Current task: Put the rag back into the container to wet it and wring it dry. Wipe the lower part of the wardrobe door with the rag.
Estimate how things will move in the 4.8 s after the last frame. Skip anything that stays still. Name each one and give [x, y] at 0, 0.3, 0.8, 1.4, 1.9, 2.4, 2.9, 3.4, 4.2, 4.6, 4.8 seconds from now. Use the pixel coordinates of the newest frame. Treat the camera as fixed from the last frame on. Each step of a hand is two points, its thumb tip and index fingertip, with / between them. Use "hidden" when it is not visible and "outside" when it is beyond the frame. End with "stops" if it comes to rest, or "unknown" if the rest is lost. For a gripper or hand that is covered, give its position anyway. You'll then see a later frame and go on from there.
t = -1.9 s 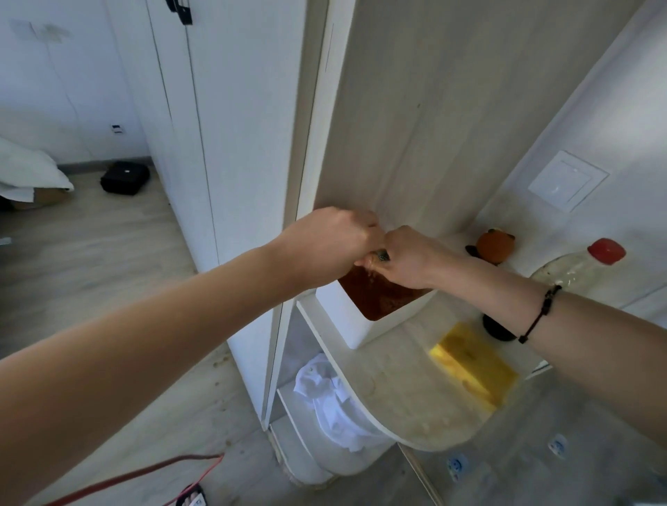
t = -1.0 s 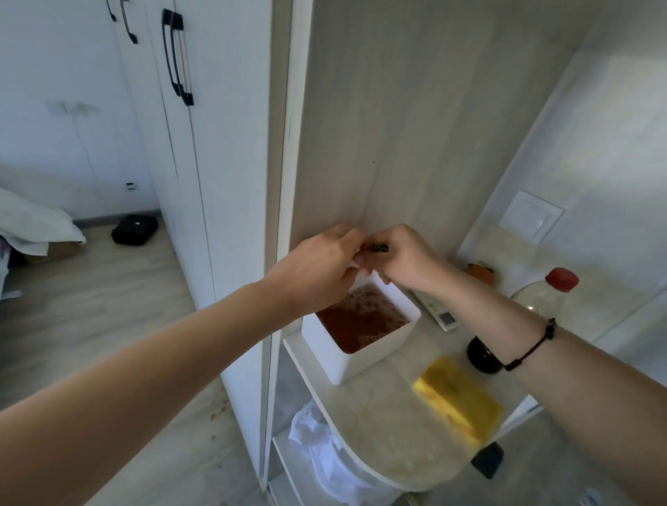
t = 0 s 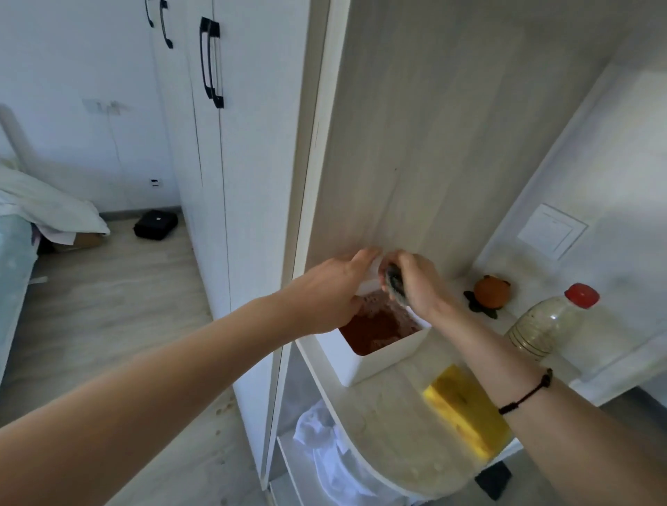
grey-green textured rag: [395, 282] [362, 278] [87, 260] outside [7, 103] [8, 75] [43, 76] [76, 80] [105, 116] [92, 105] [82, 90]
left hand: [354, 292]/[376, 246] [340, 299]/[341, 253] [80, 257]/[65, 256] outside outside/[4, 92] outside [25, 60]/[32, 53] [60, 78]/[64, 89] [104, 104]/[124, 105] [93, 92]/[94, 97] [87, 74]/[88, 83]
right hand: [387, 261]/[382, 292] [366, 262]/[346, 260] [91, 264]/[101, 247] [19, 146]/[9, 147] outside/[6, 107] [51, 75]/[50, 74] [68, 79]/[63, 75] [73, 63]/[74, 55] [118, 122]/[118, 116] [95, 114]/[96, 114] [92, 94]/[87, 97]

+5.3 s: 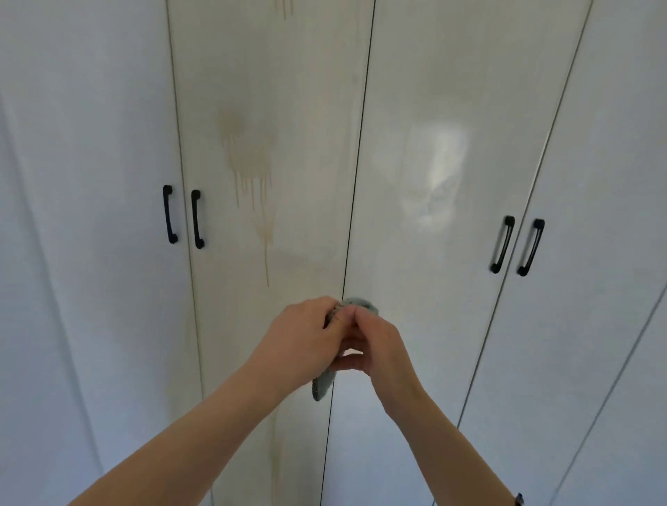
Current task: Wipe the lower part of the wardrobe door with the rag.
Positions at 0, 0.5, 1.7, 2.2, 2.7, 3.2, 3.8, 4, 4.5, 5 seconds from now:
grey-green textured rag: [339, 344] [368, 289] [388, 156] [366, 130] [378, 82] [357, 27] outside outside outside outside
left hand: [350, 309]/[337, 336] [368, 249]/[375, 254] [335, 117]/[336, 120] [323, 98]/[322, 99] [289, 39]/[290, 37] outside outside outside outside outside
right hand: [351, 315]/[329, 331] [383, 260]/[366, 268] [375, 168]/[374, 165] [351, 133]/[359, 143] [367, 85]/[377, 95] [348, 30]/[358, 47] outside outside outside outside

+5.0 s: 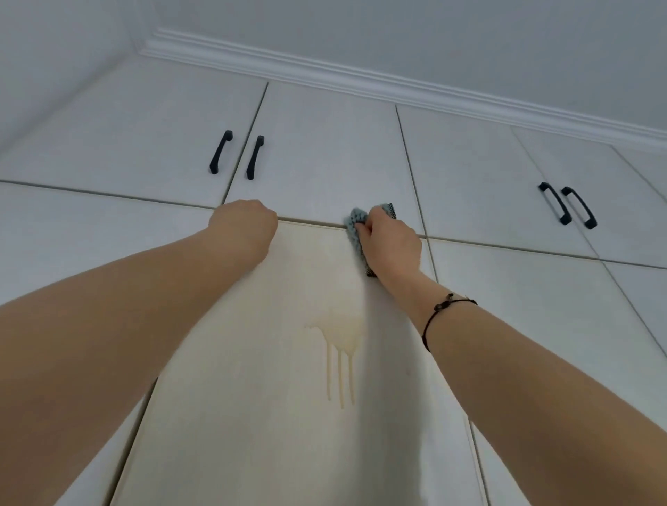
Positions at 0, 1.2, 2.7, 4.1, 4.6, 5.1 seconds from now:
grey-green textured rag: [368, 225] [329, 211] [170, 197] [143, 341] [267, 220] [242, 202]
left hand: [238, 234]/[250, 240] [186, 276]/[194, 256] [84, 301]/[112, 244] [123, 276]/[109, 274] [203, 265]/[157, 230] [194, 269]/[156, 232]
right hand: [367, 222]/[375, 232] [339, 217]/[339, 219] [162, 193]/[173, 202] [146, 335]/[151, 336] [257, 215]/[263, 226] [232, 200]/[233, 216]

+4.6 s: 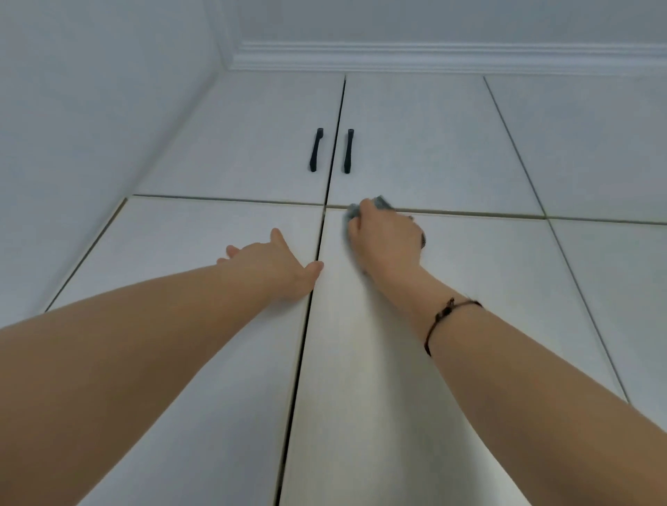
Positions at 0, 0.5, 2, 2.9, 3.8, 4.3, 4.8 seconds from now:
grey-green textured rag: [373, 213] [346, 197] [558, 232] [425, 210] [308, 331] [328, 352] [356, 358]
left hand: [318, 260]/[271, 229] [309, 264]/[270, 232] [295, 282]/[322, 235] [295, 279]/[322, 235] [271, 283]/[311, 237] [306, 273]/[307, 252] [297, 280]/[306, 241]
right hand: [364, 208]/[368, 219] [337, 197]/[337, 212] [572, 240]/[566, 256] [435, 219]/[429, 233] [300, 339]/[314, 351] [316, 374]/[327, 380] [338, 376]/[360, 390]

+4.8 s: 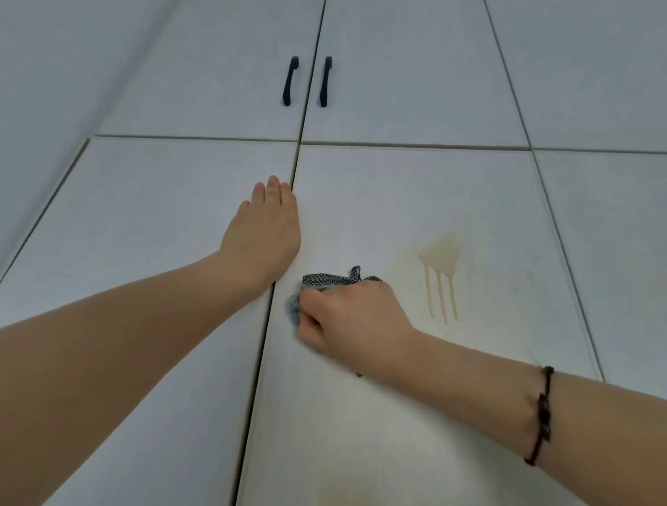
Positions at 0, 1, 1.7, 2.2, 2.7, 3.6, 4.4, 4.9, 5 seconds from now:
grey-green textured rag: [323, 288] [356, 236] [335, 316] [360, 317] [422, 242] [504, 187] [507, 244] [503, 225] [459, 183]
left hand: [268, 217]/[278, 179] [280, 223]/[279, 182] [281, 226]/[282, 183] [279, 227]/[282, 185] [284, 228]/[287, 185] [278, 226]/[290, 188] unknown
right hand: [306, 305]/[327, 317] [354, 249]/[358, 251] [319, 335]/[332, 343] [347, 319]/[364, 333] [421, 252]/[431, 264] [497, 189]/[506, 211] [498, 243]/[520, 274] [522, 175]/[518, 201] [459, 190]/[463, 215]

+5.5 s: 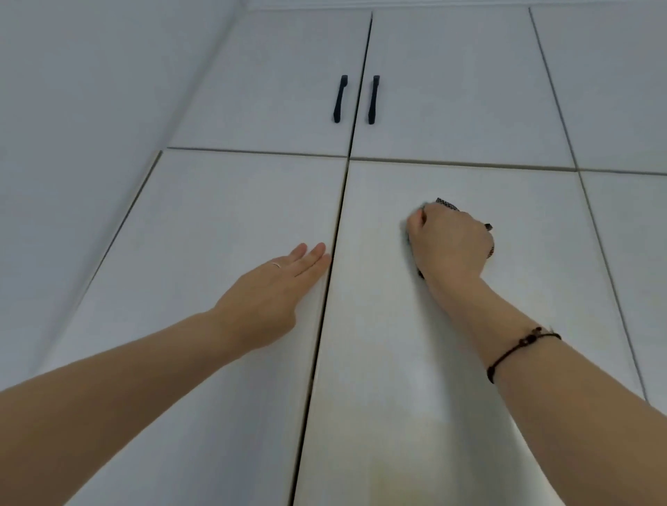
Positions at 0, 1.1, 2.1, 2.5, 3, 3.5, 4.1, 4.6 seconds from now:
grey-green textured rag: [444, 208] [326, 209] [345, 372] [320, 465] [377, 493] [400, 455] outside [419, 332]
left hand: [275, 291]/[330, 247] [234, 347]/[254, 346] [209, 443]/[262, 394] [249, 413]/[264, 390] [284, 397]/[305, 344] [293, 399]/[302, 343] [290, 408]/[293, 357] [309, 345]/[323, 348]
right hand: [439, 219]/[437, 238] [317, 218]/[331, 233] [321, 389]/[343, 409] [292, 485]/outside [347, 499]/outside [383, 472]/[391, 480] outside [396, 342]/[414, 360]

